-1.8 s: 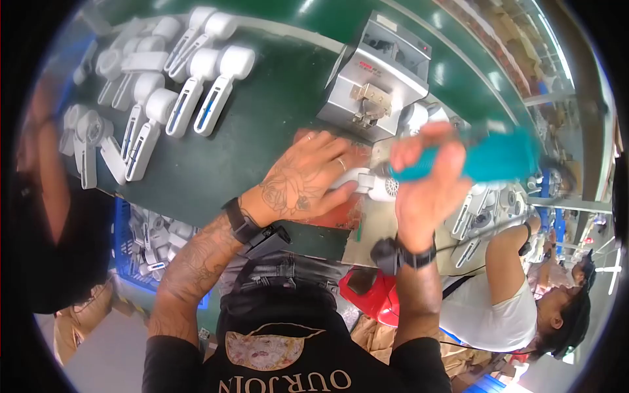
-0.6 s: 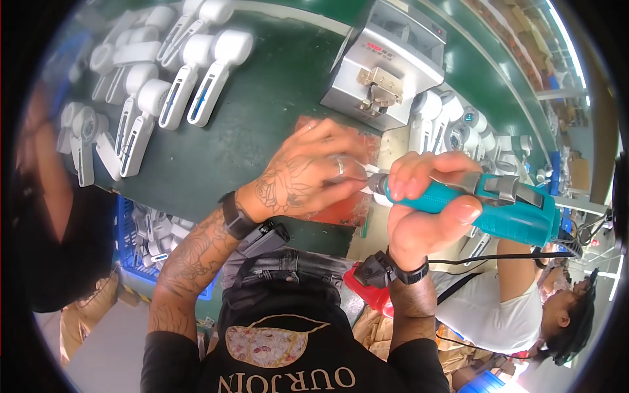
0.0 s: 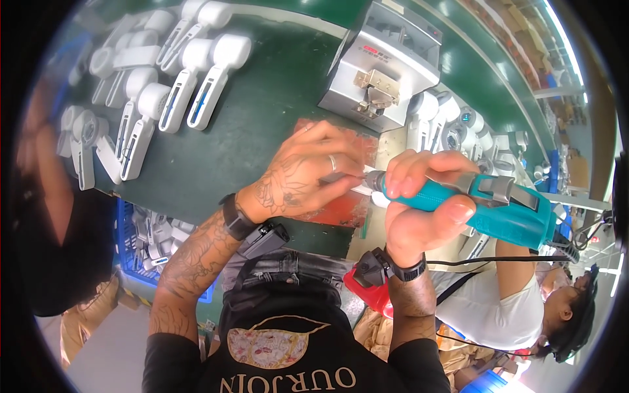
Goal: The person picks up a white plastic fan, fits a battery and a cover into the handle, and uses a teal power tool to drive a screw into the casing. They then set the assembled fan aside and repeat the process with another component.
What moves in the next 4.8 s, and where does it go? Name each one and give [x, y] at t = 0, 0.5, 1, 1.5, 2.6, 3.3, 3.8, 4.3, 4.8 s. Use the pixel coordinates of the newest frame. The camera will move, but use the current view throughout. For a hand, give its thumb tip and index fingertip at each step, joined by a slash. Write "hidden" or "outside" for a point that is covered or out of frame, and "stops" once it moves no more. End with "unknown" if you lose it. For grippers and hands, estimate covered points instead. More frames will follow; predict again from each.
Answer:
teal electric screwdriver: [470, 203] [479, 217] [462, 197] [470, 211] [450, 312] [469, 279] [518, 212] [462, 75] [478, 170]
white handheld fan: [366, 184] [367, 182] [366, 182] [373, 205] [65, 94] stops
white handheld fan: [418, 123] [418, 123] [418, 123] hidden [435, 132] [430, 199] [394, 194] [363, 184] [375, 186]
left hand: [346, 181]/[357, 174] [346, 180]/[360, 168] [348, 186]/[362, 173] [351, 207]/[372, 186] [420, 144]/[413, 145] [379, 195]/[387, 177] [365, 181]/[366, 161] [357, 194]/[367, 162] [358, 191]/[365, 163]
right hand: [478, 217]/[432, 151] [485, 231]/[447, 165] [460, 200]/[426, 163] [465, 211]/[439, 186] [432, 333]/[421, 284] [455, 296]/[432, 250] [521, 216]/[481, 162] [435, 53]/[414, 53] [462, 154]/[436, 132]

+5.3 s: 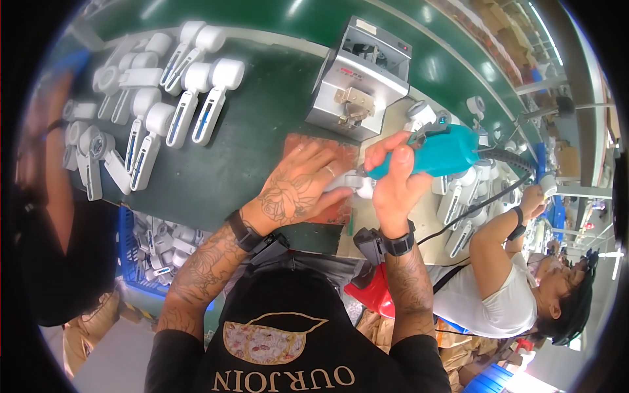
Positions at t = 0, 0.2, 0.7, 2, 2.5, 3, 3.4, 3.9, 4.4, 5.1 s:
teal electric screwdriver: [428, 155] [424, 151] [421, 88] [422, 172] [460, 270] [449, 272] [453, 286] [455, 277] [452, 265] [448, 261]
white handheld fan: [352, 183] [351, 182] [345, 180] [340, 178] [125, 99] [86, 108] stops
white handheld fan: [425, 173] [425, 173] [425, 173] [425, 173] [425, 173] [425, 173] [423, 177] [410, 188] [375, 181] [361, 194]
left hand: [346, 191]/[348, 166] [346, 190]/[347, 166] [342, 190]/[345, 166] [336, 187]/[346, 160] [126, 120]/[124, 114] [405, 176]/[399, 157] [421, 187]/[420, 169] [401, 200]/[399, 179] [358, 195]/[363, 175] [342, 197]/[349, 175]
right hand: [404, 147]/[385, 141] [402, 146]/[383, 144] [396, 74]/[381, 75] [392, 173]/[381, 164] [466, 279]/[439, 248] [442, 287]/[417, 248] [440, 302]/[424, 260] [442, 291]/[426, 250] [435, 276]/[422, 237] [434, 277]/[415, 233]

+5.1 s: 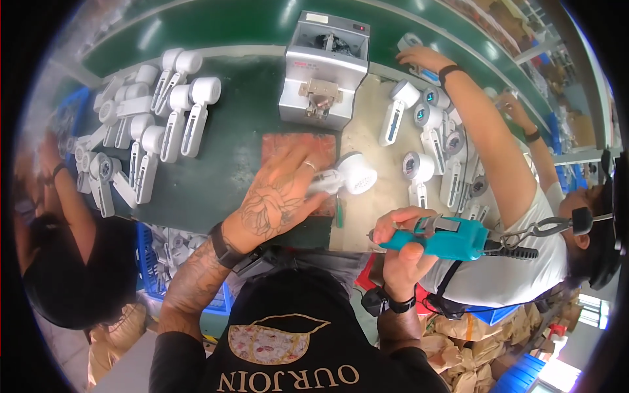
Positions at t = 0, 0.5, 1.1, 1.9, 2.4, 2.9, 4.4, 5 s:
teal electric screwdriver: [434, 239] [435, 185] [396, 166] [400, 167] [420, 155] [369, 53] [386, 92] [379, 81]
white handheld fan: [337, 179] [338, 184] [327, 186] [330, 189] [333, 182] [320, 173] [331, 170] [327, 170]
left hand: [322, 186]/[325, 163] [331, 199]/[333, 177] [328, 198]/[332, 174] [327, 199]/[315, 186] [328, 191]/[325, 173] [327, 186]/[323, 160] [327, 180]/[325, 154] [320, 176]/[325, 154]
right hand: [414, 257]/[399, 213] [437, 197]/[395, 151] [387, 180]/[358, 140] [375, 177]/[355, 139] [414, 152]/[376, 124] [338, 44]/[330, 53] [350, 88]/[342, 96] [354, 71]/[341, 76]

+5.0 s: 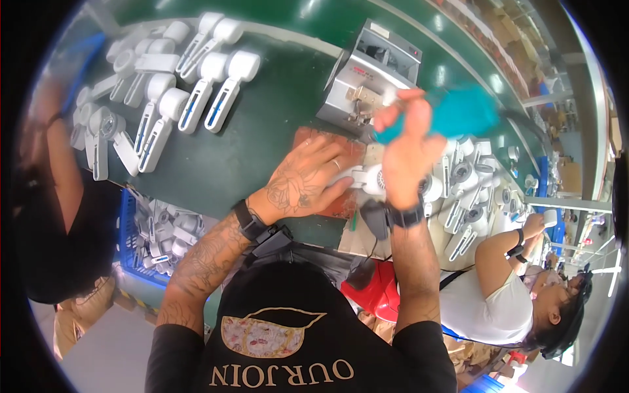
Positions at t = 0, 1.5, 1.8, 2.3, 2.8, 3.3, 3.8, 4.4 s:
teal electric screwdriver: [440, 116] [448, 259] [445, 267] [446, 287] [445, 246] [454, 114] [420, 91] [434, 154]
white handheld fan: [361, 179] [102, 85] stops
white handheld fan: [428, 133] [428, 133] [428, 133] [420, 142] [378, 189] [362, 185] [357, 176] [360, 178]
left hand: [349, 182]/[358, 162] [138, 94]/[135, 85] [369, 130]/[361, 112] [413, 159]/[407, 151] [355, 199]/[361, 183] [356, 191]/[359, 171] [349, 189]/[353, 161] [352, 189]/[356, 165]
right hand: [426, 101]/[404, 98] [454, 271]/[429, 236] [435, 281]/[414, 242] [430, 299]/[415, 260] [432, 256]/[413, 217] [441, 96]/[419, 90] [393, 78]/[379, 83] [416, 144]/[399, 138]

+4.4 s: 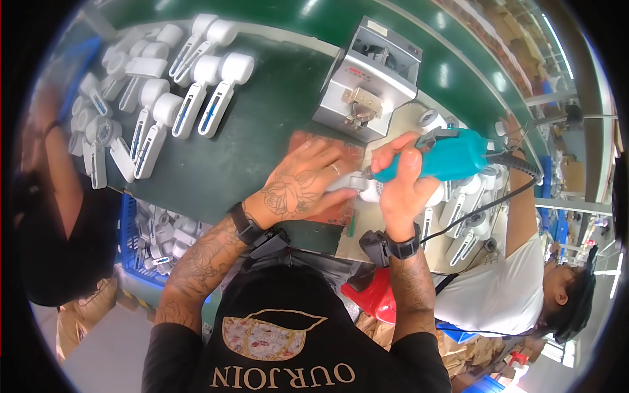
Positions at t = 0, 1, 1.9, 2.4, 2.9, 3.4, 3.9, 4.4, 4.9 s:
teal electric screwdriver: [432, 159] [424, 96] [429, 176] [461, 271] [446, 282] [443, 310] [470, 244] [421, 79] [443, 147]
white handheld fan: [355, 184] [353, 181] [356, 180] [219, 113] hidden hidden hidden hidden hidden
white handheld fan: [426, 204] [426, 204] [426, 204] [426, 204] [426, 204] [423, 206] [361, 182] [347, 176] [356, 178]
left hand: [348, 194]/[352, 169] [344, 184]/[352, 166] [346, 185]/[355, 160] [201, 143]/[191, 124] [219, 72]/[228, 61] [423, 216]/[411, 206] [346, 182]/[348, 171] [344, 189]/[357, 161] [347, 185]/[358, 159]
right hand: [413, 150]/[396, 141] [400, 84]/[383, 90] [401, 172]/[390, 164] [474, 288]/[451, 246] [426, 297]/[415, 250] [429, 323]/[420, 279] [462, 253]/[433, 211] [396, 65]/[384, 67] [424, 135]/[404, 122]

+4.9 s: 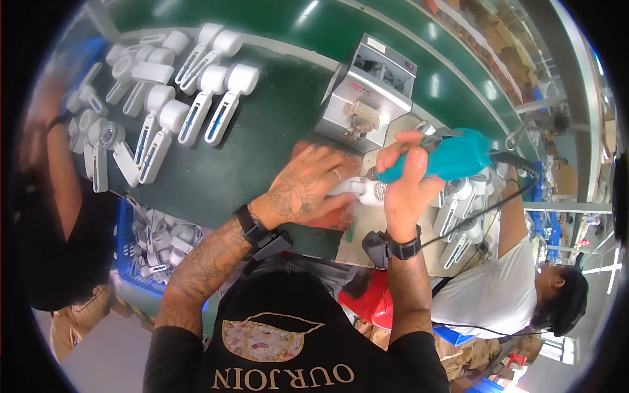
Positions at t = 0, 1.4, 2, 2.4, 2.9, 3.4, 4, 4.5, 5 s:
teal electric screwdriver: [437, 159] [431, 134] [425, 189] [423, 183] [443, 262] [437, 278] [445, 266] [441, 119] [436, 137]
white handheld fan: [356, 189] [353, 189] [353, 190] [353, 190] [117, 81] hidden hidden hidden hidden
white handheld fan: [420, 150] [420, 150] [420, 150] [420, 150] [420, 150] [420, 150] [396, 188] [360, 194] [356, 190]
left hand: [347, 196]/[357, 170] [340, 193]/[351, 169] [343, 194]/[353, 172] [343, 201]/[355, 176] [116, 97]/[112, 89] [431, 184]/[426, 160] [381, 200]/[381, 183] [349, 205]/[362, 180] [345, 200]/[358, 170]
right hand: [421, 149]/[402, 136] [411, 118]/[393, 121] [408, 185]/[392, 173] [401, 178]/[390, 173] [450, 270]/[427, 245] [421, 290]/[408, 253] [435, 277]/[418, 241] [423, 102]/[405, 94] [411, 119]/[394, 121]

